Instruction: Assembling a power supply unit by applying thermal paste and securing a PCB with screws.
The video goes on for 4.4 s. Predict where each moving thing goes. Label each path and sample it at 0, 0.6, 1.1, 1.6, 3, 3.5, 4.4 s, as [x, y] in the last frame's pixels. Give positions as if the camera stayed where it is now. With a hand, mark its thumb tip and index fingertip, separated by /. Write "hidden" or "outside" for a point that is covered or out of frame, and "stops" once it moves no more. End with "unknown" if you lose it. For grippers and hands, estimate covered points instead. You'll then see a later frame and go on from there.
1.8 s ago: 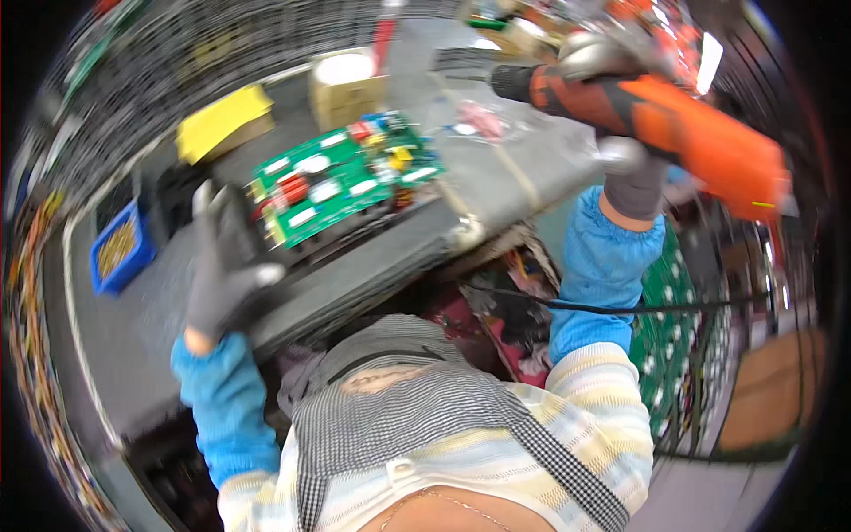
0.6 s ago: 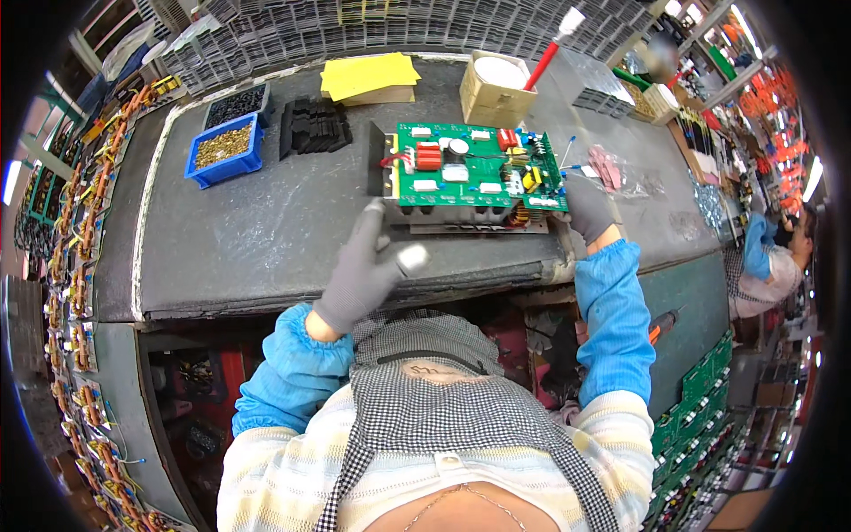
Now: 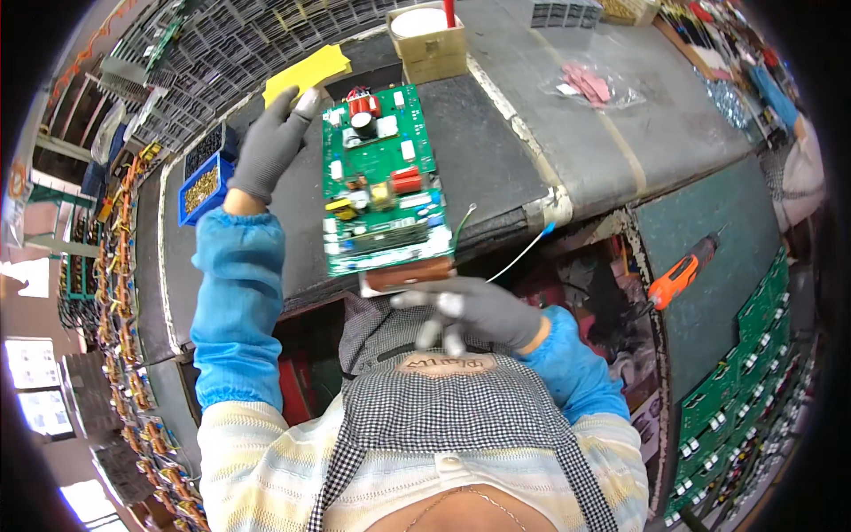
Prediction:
power supply unit with green circuit board: [383, 184] [356, 184] [359, 184] [358, 184] [364, 187] [364, 188] [351, 196]
left hand: [311, 93]/[300, 94] [406, 112]/[400, 63] [409, 116]/[407, 79] [419, 112]/[409, 82] [415, 111]/[413, 82] [411, 110]/[411, 84] [407, 110]/[410, 86]
right hand: [440, 298]/[409, 297] [385, 311]/[353, 313] [559, 198]/[539, 164] [428, 201]/[428, 160] [463, 196]/[457, 170] [420, 146]/[430, 134] [390, 160]/[390, 147]

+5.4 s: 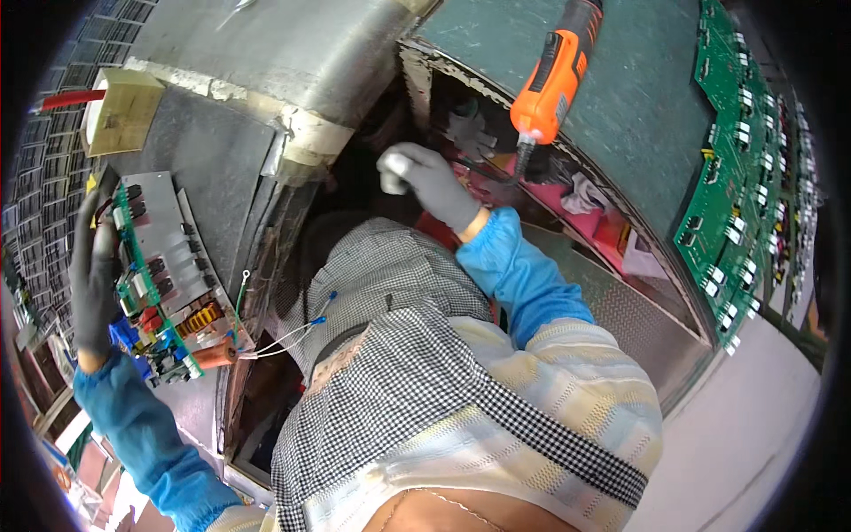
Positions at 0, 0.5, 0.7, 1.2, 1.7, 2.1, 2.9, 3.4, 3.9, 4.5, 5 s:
power supply unit with green circuit board: [157, 277] [164, 281] [164, 281] [164, 281] [164, 281] [164, 281] [164, 281] [168, 274] [169, 252] [174, 254] outside
left hand: [101, 228]/[98, 193] [87, 344]/[70, 323] [101, 376]/[95, 354] [121, 354]/[119, 331] [120, 387]/[118, 357] [124, 382]/[122, 357] [97, 358]/[104, 313] [93, 247]/[120, 218] [93, 230]/[118, 212] [83, 287]/[107, 240] unknown
right hand: [390, 159]/[384, 171] [531, 165]/[539, 160] [546, 142]/[546, 145] [571, 134]/[576, 139] [471, 139]/[478, 128] [482, 111]/[490, 114] [459, 143]/[353, 178] [254, 380]/[249, 354] [261, 357]/[255, 310] [282, 303]/[257, 288] outside

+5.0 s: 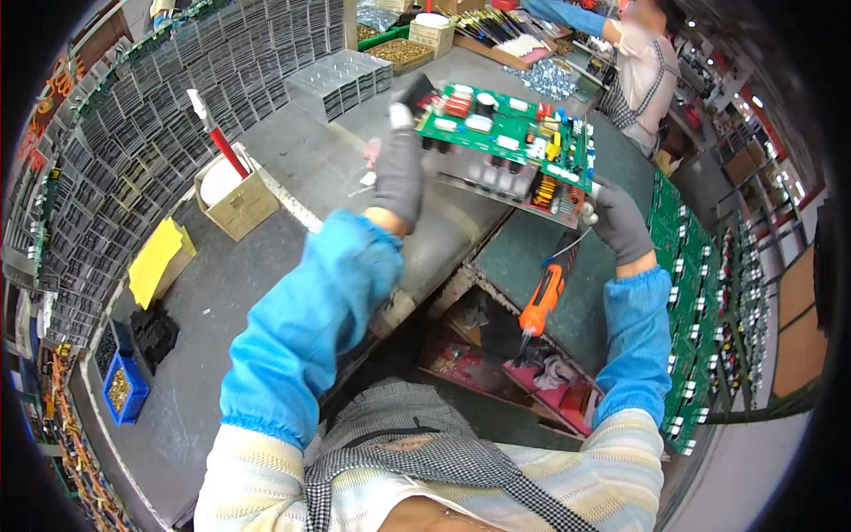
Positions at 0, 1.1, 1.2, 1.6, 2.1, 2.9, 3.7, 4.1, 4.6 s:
power supply unit with green circuit board: [503, 144] [538, 142] stops
grey work glove: hidden [469, 201] [404, 233] [308, 331] [293, 345] stops
grey work glove: hidden [388, 188] [331, 219] [229, 282] [229, 310] [234, 341] [254, 341] stops
left hand: [409, 116]/[440, 137] [384, 129]/[409, 126] [327, 166]/[342, 159] [202, 247]/[217, 252] [205, 272]/[246, 271] [201, 309]/[245, 289] outside/[87, 497] [134, 445]/[141, 399] [206, 342]/[274, 300]
right hand: [594, 196]/[578, 189] [489, 121]/[410, 135] [404, 151]/[329, 176] [325, 325]/[300, 312] [304, 291]/[299, 275] [249, 282]/[257, 283] [264, 261]/[258, 253] [301, 246]/[214, 311] [290, 387]/[260, 297]

